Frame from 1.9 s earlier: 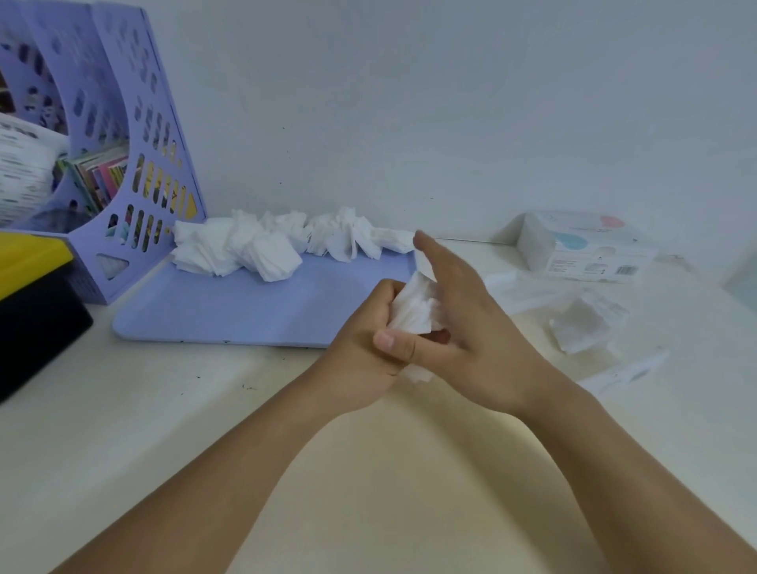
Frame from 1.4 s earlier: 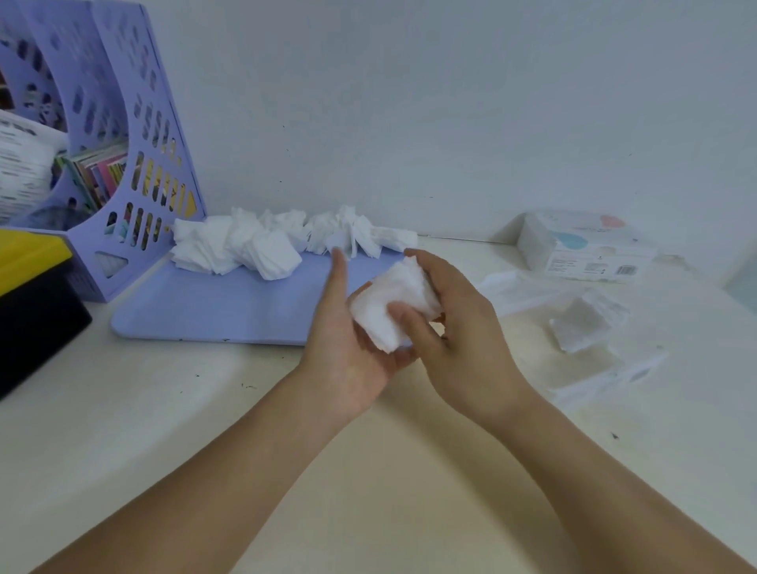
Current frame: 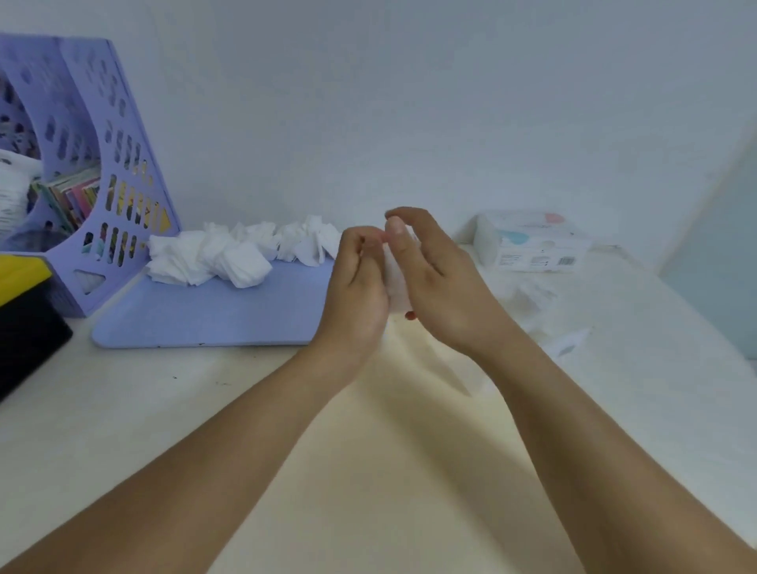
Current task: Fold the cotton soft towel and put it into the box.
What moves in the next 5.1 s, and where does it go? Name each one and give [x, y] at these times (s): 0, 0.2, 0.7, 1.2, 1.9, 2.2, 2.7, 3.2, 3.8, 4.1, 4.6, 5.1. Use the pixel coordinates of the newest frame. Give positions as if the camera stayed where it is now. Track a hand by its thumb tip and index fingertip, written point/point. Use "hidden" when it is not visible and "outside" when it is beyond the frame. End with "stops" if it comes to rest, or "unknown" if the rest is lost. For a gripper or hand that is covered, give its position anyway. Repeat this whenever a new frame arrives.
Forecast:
white cotton towel stack: [396, 278] [443, 265] [485, 326] [497, 314] [499, 316] [499, 324] [513, 320] [527, 315] stops
clear plastic box: [517, 337] [517, 337] [517, 337] [509, 343] [510, 342] [508, 344] [482, 340] [483, 327] stops
white cotton towel bunch: [239, 259] [239, 259] [239, 259] [239, 259] [239, 259] [239, 259] [239, 259] [239, 259] [226, 268] [223, 271] [184, 261] [175, 263]
left hand: [369, 235]/[389, 242] [419, 238]/[439, 245] [479, 335]/[480, 319] [491, 330]/[494, 316] [515, 338]/[504, 327] [478, 336]/[501, 324] [428, 329]/[464, 319] [240, 282]/[224, 263] [225, 281]/[224, 271] [240, 275]/[233, 266] [163, 269]/[139, 268] [156, 270]/[117, 263]
right hand: [388, 224]/[384, 215] [426, 253]/[435, 239] [476, 321]/[507, 297] [493, 276]/[526, 274] [518, 320]/[509, 300] [502, 304]/[501, 302] [478, 328]/[471, 321] [263, 298]/[290, 281] [233, 276]/[239, 274] [234, 287]/[236, 275] [234, 264]/[204, 226] [233, 273]/[216, 252]

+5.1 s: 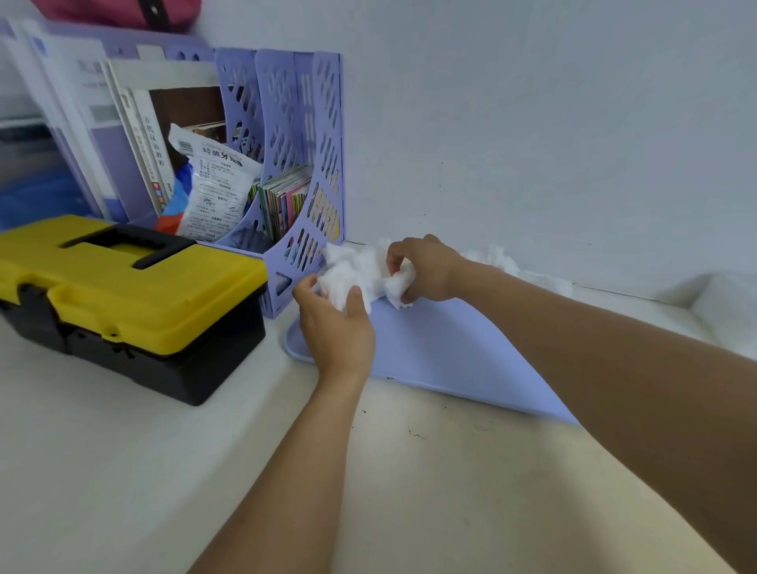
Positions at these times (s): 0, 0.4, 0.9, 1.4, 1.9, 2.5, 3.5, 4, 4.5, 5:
white cotton towel bunch: [361, 281] [500, 299] [681, 371] [677, 378] [694, 371] [659, 369] [657, 394] [648, 376] [654, 386] [663, 388]
left hand: [349, 287]/[314, 275] [485, 305]/[453, 279] [639, 336]/[654, 323] [642, 360]/[660, 333] [677, 350]/[675, 332] [674, 356]/[650, 333] [629, 368]/[646, 377] [624, 357]/[624, 365] [658, 381]/[635, 354] [659, 386]/[632, 351]
right hand: [407, 299]/[395, 274] [517, 338]/[530, 274] [700, 387]/[712, 338] [699, 400]/[704, 337] [688, 401]/[744, 300] [681, 391]/[689, 337] [641, 434]/[658, 334] [644, 420]/[655, 338] [640, 434]/[659, 329] [657, 444]/[664, 349]

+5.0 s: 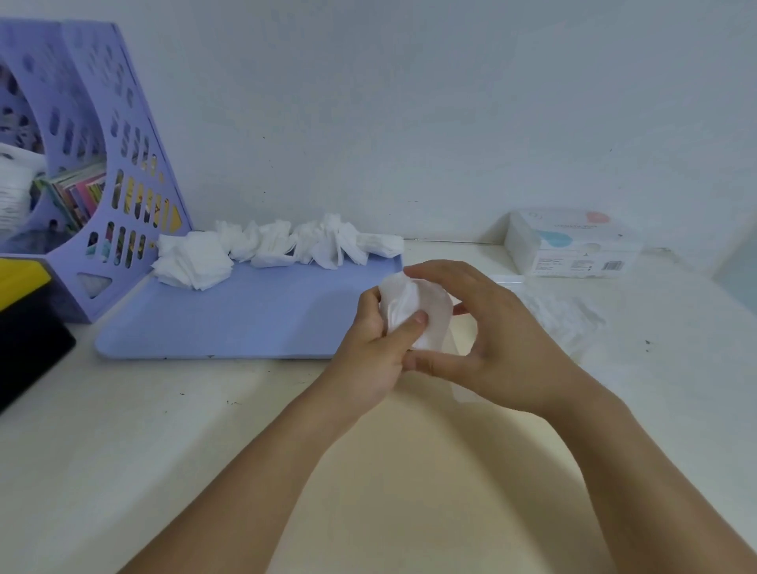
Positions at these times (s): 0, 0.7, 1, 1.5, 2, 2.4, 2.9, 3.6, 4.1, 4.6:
white cotton towel bunch: [415, 310] [427, 302] [425, 305] [425, 305] [431, 323] [432, 318] [436, 316] [434, 325] [444, 330] [442, 329]
left hand: [420, 310]/[408, 285] [409, 289]/[428, 284] [401, 296]/[422, 291] [410, 293]/[420, 290] [417, 310]/[431, 301] [416, 315]/[433, 307] [414, 298]/[433, 304] [407, 314]/[424, 305] [425, 324]/[435, 300] [423, 321]/[438, 306]
right hand: [403, 356]/[406, 277] [441, 295]/[448, 271] [435, 306]/[434, 255] [442, 298]/[437, 290] [433, 319]/[430, 300] [438, 311]/[440, 283] [438, 307]/[436, 283] [454, 312]/[452, 312] [460, 323]/[449, 319] [456, 307]/[445, 299]

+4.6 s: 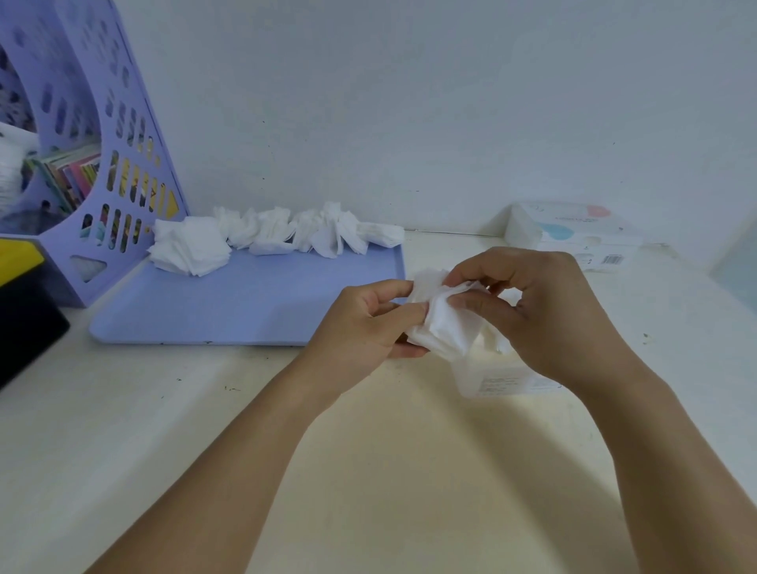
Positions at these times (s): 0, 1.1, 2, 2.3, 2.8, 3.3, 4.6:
white cotton towel bunch: [445, 317] [441, 297] [446, 304] [445, 303] [446, 300] [454, 312] [460, 312]
left hand: [425, 309]/[441, 294] [427, 310]/[437, 295] [419, 308]/[438, 290] [417, 309]/[436, 290] [416, 307]/[433, 300] [424, 312]/[443, 301] [443, 315]/[450, 301]
right hand: [459, 295]/[448, 287] [461, 276]/[463, 272] [453, 291]/[458, 287] [464, 277]/[461, 277] [471, 271]/[478, 260] [464, 287]/[467, 277] [475, 280]/[470, 276]

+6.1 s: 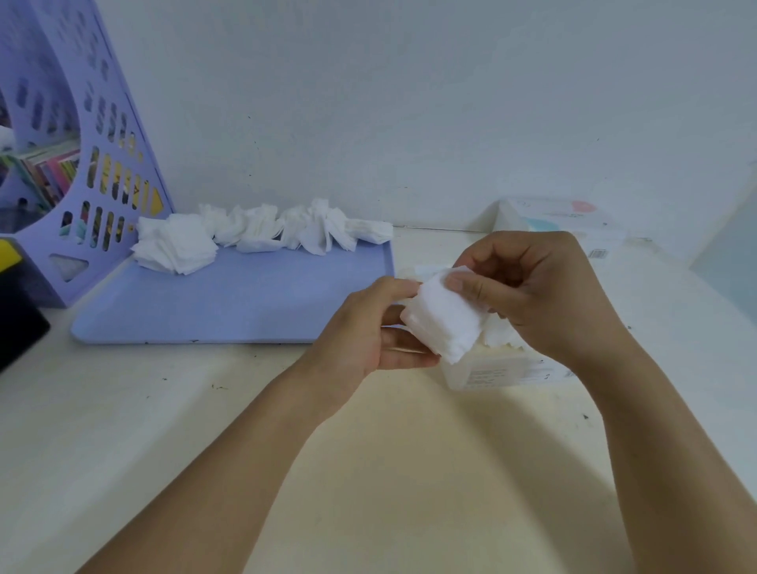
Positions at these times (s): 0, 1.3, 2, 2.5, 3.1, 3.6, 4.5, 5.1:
white cotton towel bunch: [446, 315] [404, 298] [391, 292] [408, 294] [381, 277] [382, 274] [419, 305] [437, 292]
left hand: [430, 290]/[445, 298] [403, 265]/[437, 263] [379, 262]/[419, 267] [390, 245]/[429, 263] [408, 268]/[424, 243] [399, 258]/[417, 253] [423, 263]/[455, 278] [395, 260]/[434, 281]
right hand: [452, 277]/[460, 281] [434, 275]/[393, 267] [395, 275]/[404, 292] [471, 247]/[484, 275] [454, 247]/[447, 256] [423, 269]/[436, 287] [439, 330]/[432, 290] [513, 263]/[499, 231]

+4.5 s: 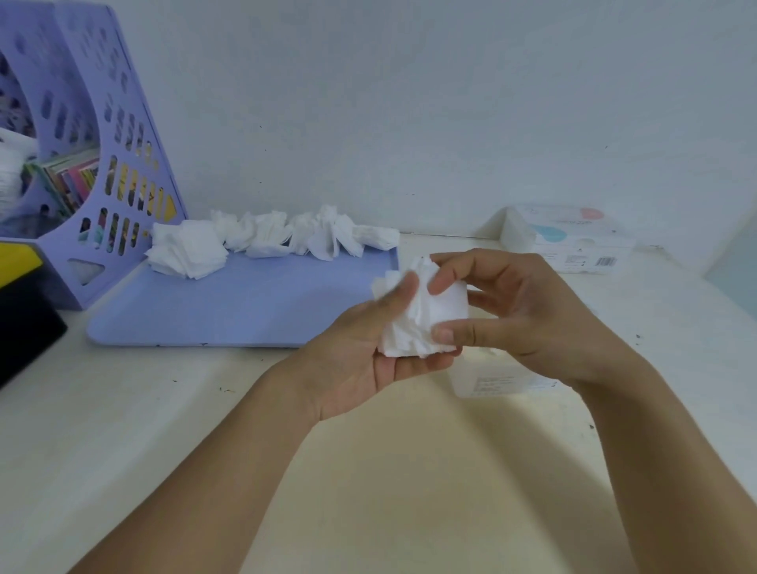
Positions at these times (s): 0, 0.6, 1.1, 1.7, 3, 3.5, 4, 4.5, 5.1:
white cotton towel bunch: [422, 311] [441, 299] [432, 330] [439, 332] [432, 315] [437, 309] [437, 321] [437, 327] [431, 327]
left hand: [426, 270]/[458, 286] [398, 267]/[438, 288] [403, 272]/[453, 291] [414, 280]/[462, 317] [451, 357]/[468, 320] [417, 334]/[462, 318] [425, 322]/[479, 322] [438, 294]/[474, 338] [438, 306]/[460, 331]
right hand: [442, 337]/[435, 297] [515, 272]/[501, 239] [445, 327]/[427, 291] [456, 323]/[437, 287] [464, 308]/[453, 274] [477, 295]/[474, 266] [463, 306]/[454, 282] [467, 303]/[456, 283] [454, 314]/[448, 294]

